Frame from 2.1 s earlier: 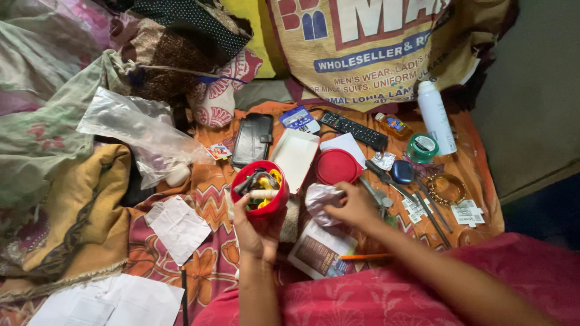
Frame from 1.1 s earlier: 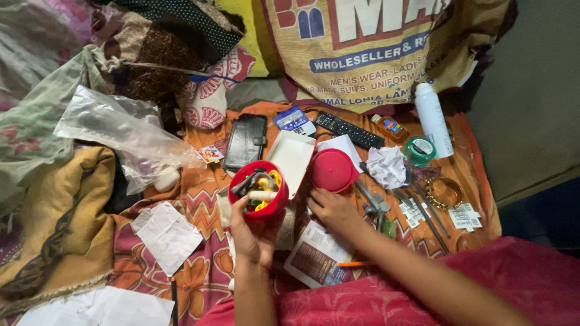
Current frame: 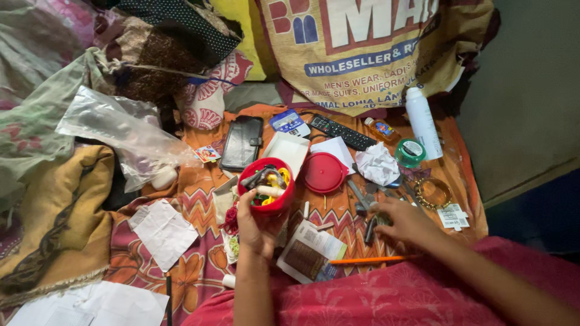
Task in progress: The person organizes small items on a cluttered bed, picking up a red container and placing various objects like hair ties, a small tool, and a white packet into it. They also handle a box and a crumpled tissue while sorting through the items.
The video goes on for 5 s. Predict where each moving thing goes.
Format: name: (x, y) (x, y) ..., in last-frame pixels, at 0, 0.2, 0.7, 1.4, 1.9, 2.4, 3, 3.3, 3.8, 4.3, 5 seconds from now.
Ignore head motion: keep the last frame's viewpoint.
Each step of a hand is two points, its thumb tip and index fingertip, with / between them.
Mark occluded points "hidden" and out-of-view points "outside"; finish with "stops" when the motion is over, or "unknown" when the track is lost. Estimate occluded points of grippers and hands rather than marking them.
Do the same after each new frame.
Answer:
round red container: (266, 186) (290, 189) (279, 188) (306, 195) (299, 201) (283, 195) (298, 200) (320, 207) (328, 210) (330, 217) (248, 195)
dark green thread spool: (382, 225) (357, 184) (268, 202) (286, 203) (279, 205) (283, 207) (288, 211) (303, 213) hidden hidden hidden
small white piece: (306, 210) (306, 210) (306, 210) (346, 180) hidden hidden hidden hidden hidden hidden hidden
metal nail clipper: (357, 193) (357, 193) (357, 193) hidden hidden (354, 197) (356, 196) (323, 200) (327, 207) (326, 211) (245, 196)
left hand: (251, 190)/(267, 182) (275, 191)/(278, 182) (262, 193)/(274, 185) (312, 207)/(293, 184) (295, 195)/(287, 189) (284, 194)/(276, 185) (282, 191)/(285, 185) (281, 190)/(316, 195) (327, 214)/(316, 189) (328, 217)/(320, 195) (244, 194)/(237, 185)
right hand: (373, 230)/(368, 210) (353, 199)/(352, 174) (316, 207)/(306, 200) (349, 190)/(350, 178) (339, 185)/(336, 174) (353, 216)/(355, 195) (355, 205)/(364, 198) (351, 214)/(356, 206) (352, 209)/(354, 183) (338, 209)/(335, 200) (378, 189)/(382, 166)

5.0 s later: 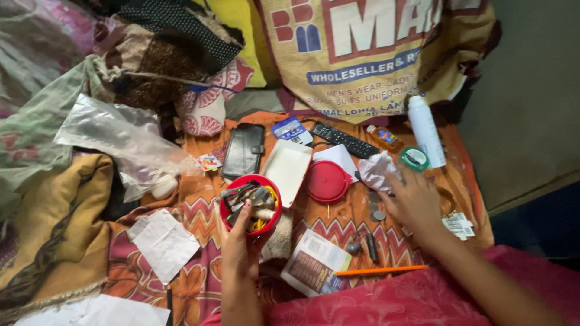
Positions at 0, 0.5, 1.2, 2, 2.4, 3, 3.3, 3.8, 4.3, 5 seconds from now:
round red container: (250, 206) (243, 203) (190, 214) (180, 212) (180, 209) (193, 208) (236, 204) (278, 210) (286, 213) (205, 207)
crumpled white paper: (379, 171) (375, 142) (380, 144) stops
red and white Doli box lid: (285, 169) (285, 169) (316, 142) (334, 152) stops
white box of colorful threads: (240, 230) (240, 230) (240, 230) (288, 208) (332, 213) (339, 218) stops
metal nail clipper: (247, 206) (243, 200) (189, 214) (177, 212) (176, 210) (189, 207) (232, 202) (276, 206) (284, 210) (204, 206)
small shiny packet: hidden hidden hidden hidden hidden hidden (334, 219) (353, 231) (345, 207) (330, 201)
left hand: (246, 205)/(239, 195) (230, 201)/(229, 193) (153, 226)/(168, 213) (142, 231)/(171, 209) (141, 228)/(169, 206) (156, 222)/(181, 202) (200, 207)/(227, 195) (244, 202)/(275, 200) (253, 200)/(282, 199) (163, 216)/(180, 198)
right hand: (382, 197)/(387, 174) (374, 161)/(379, 129) (339, 163)/(330, 160) (316, 203)/(310, 194) (350, 205)/(340, 194) (271, 258)/(272, 249) (335, 229)/(330, 222) (358, 234)/(361, 230) (354, 215)/(353, 207) (336, 218)/(326, 204)

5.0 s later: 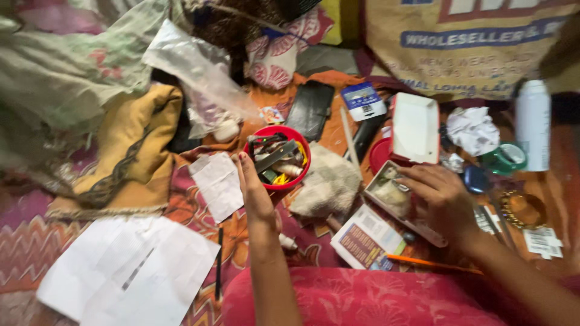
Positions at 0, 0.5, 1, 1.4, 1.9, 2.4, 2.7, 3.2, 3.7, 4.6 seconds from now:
round red container: (276, 158) (261, 160) (273, 155) (268, 156) (240, 163) (254, 161) (288, 162) (312, 173) (321, 172) (321, 172)
red and white Doli box lid: (415, 129) (415, 129) (415, 129) (415, 129) (415, 129) (415, 129) (415, 129) (415, 129) (421, 135) (489, 169)
white box of colorful threads: (401, 201) (401, 201) (401, 201) (401, 201) (401, 201) (401, 201) (401, 201) (401, 201) (401, 201) (431, 214)
metal nail clipper: (275, 157) (257, 159) (269, 154) (263, 155) (235, 162) (250, 159) (286, 160) (313, 171) (315, 171) (318, 171)
small shiny packet: (399, 181) (401, 182) (401, 182) (401, 182) (401, 182) (401, 182) (401, 182) (401, 182) (401, 182) (408, 193)
small white tube: (287, 242) (296, 227) (357, 155) (332, 155) (332, 182) (336, 182) (339, 182) (367, 207) stops
beige towel scrap: (327, 183) (327, 183) (327, 183) (308, 175) (278, 210) (270, 223) stops
pale wooden stick: (350, 138) (350, 138) (350, 138) (350, 138) (350, 138) (350, 138) (350, 138) (373, 140) (352, 165) (349, 167)
left hand: (238, 157)/(251, 143) (225, 165)/(251, 151) (237, 161)/(252, 148) (232, 160)/(256, 148) (204, 173)/(229, 156) (219, 167)/(242, 154) (253, 159)/(267, 151) (291, 165)/(287, 163) (353, 176)/(348, 161) (406, 232)/(381, 179)
right hand: (408, 201)/(401, 183) (302, 236)/(292, 225) (366, 164)/(367, 154) (325, 204)/(333, 158) (285, 226)/(285, 200) (316, 200)/(310, 177) (335, 185)/(330, 170) (365, 154)/(367, 128) (440, 159)/(458, 131) (539, 181)/(535, 157)

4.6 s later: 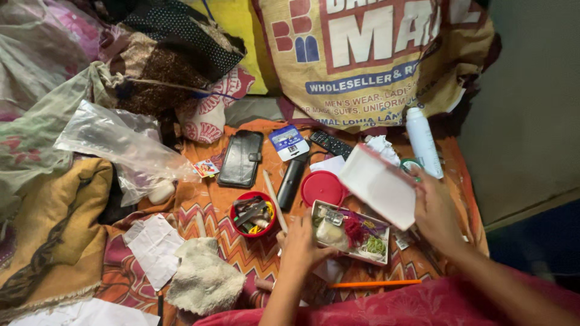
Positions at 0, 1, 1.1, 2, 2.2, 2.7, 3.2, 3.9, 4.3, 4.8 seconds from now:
crumpled white paper: (382, 149) (382, 149) (372, 151) (343, 200) (335, 217) (339, 234) (319, 221) (326, 229) (336, 227) (323, 222)
red and white Doli box lid: (380, 186) (335, 169) (309, 174) stops
left hand: (337, 254)/(307, 210) (321, 233)/(307, 209) (322, 234)/(306, 211) (313, 208)/(307, 193) (317, 214)/(317, 197) (326, 228)/(331, 215) (309, 221)/(306, 215) (310, 233)/(313, 209) (342, 245)/(325, 212) (316, 235)/(305, 192)
right hand: (417, 188)/(410, 170) (376, 168)/(374, 152) (371, 157)/(376, 139) (341, 217)/(346, 183) (341, 221)/(337, 199) (338, 235)/(332, 212) (323, 235)/(322, 225) (325, 242)/(321, 225) (368, 220)/(363, 209) (335, 238)/(324, 217)

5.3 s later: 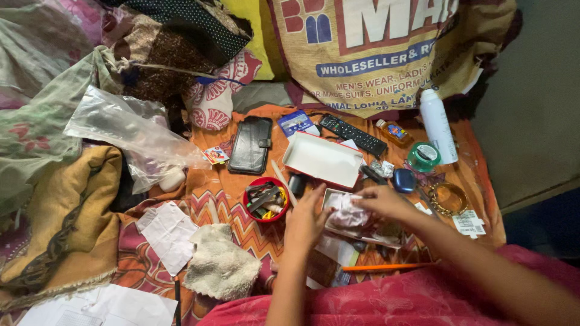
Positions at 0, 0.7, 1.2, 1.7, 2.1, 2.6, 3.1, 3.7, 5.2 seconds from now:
crumpled white paper: (347, 210) (341, 215) (355, 206) (294, 178) (282, 180) (258, 180) (174, 202) (157, 203) (68, 264)
red and white Doli box lid: (323, 160) (323, 160) (323, 160) (326, 158) (316, 157) (295, 141) stops
white box of colorful threads: (362, 219) (362, 219) (380, 219) (313, 196) (302, 194) (278, 189) (206, 206) (183, 204) (107, 250)
white paper square: (349, 144) (349, 144) (349, 144) (349, 144) (365, 141) (384, 138) (357, 157) stops
printed leaflet: (331, 262) (331, 262) (331, 262) (331, 262) (331, 262) (331, 262) (304, 253) (366, 168) (333, 136)
left hand: (330, 211)/(323, 187) (340, 219)/(319, 198) (347, 209)/(326, 183) (287, 176)/(293, 168) (275, 178)/(286, 175) (248, 178)/(262, 171) (164, 202)/(176, 190) (145, 203)/(161, 189) (49, 274)/(66, 248)
right hand: (354, 202)/(353, 201) (346, 215)/(343, 197) (359, 204)/(356, 194) (353, 150)/(348, 150) (359, 166)/(359, 157) (401, 138)/(400, 141) (316, 276)/(300, 240) (385, 162)/(377, 163) (325, 159)/(327, 148)

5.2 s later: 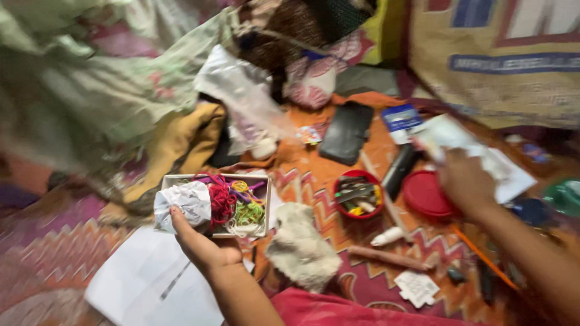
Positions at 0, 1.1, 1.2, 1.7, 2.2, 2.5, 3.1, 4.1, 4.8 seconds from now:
crumpled white paper: (183, 206) (181, 212) (185, 210) (209, 184) (304, 169) (393, 186) (382, 169) (381, 163) (386, 170)
red and white Doli box lid: (435, 136) (435, 136) (435, 136) (480, 136) (496, 143) (496, 143) (496, 143) (512, 106) (504, 137)
white box of colorful threads: (217, 206) (211, 209) (215, 207) (237, 190) (329, 196) (408, 212) (396, 197) (392, 198) (395, 208)
beige towel scrap: (301, 246) (312, 178) (320, 181) stops
printed leaflet: (458, 145) (465, 150) (465, 150) (514, 152) (525, 162) (525, 162) (525, 162) (546, 150) (574, 197)
folded white paper packet: hidden (439, 176) (439, 176) (439, 176) (440, 196) (481, 188) (425, 209) (411, 202) (412, 215)
left hand: (170, 210)/(183, 190) (170, 218)/(180, 198) (174, 214)/(184, 195) (201, 188)/(210, 171) (297, 173)/(305, 166) (387, 185)/(384, 175) (379, 182)/(350, 162) (393, 192)/(362, 154) (377, 178)/(366, 159)
right hand: (438, 169)/(443, 156) (339, 166)/(337, 145) (361, 162)/(355, 138) (471, 173)/(468, 142) (430, 212)/(446, 179) (476, 186)/(485, 179) (412, 197)/(427, 172) (572, 101)/(559, 95) (578, 116)/(556, 119)

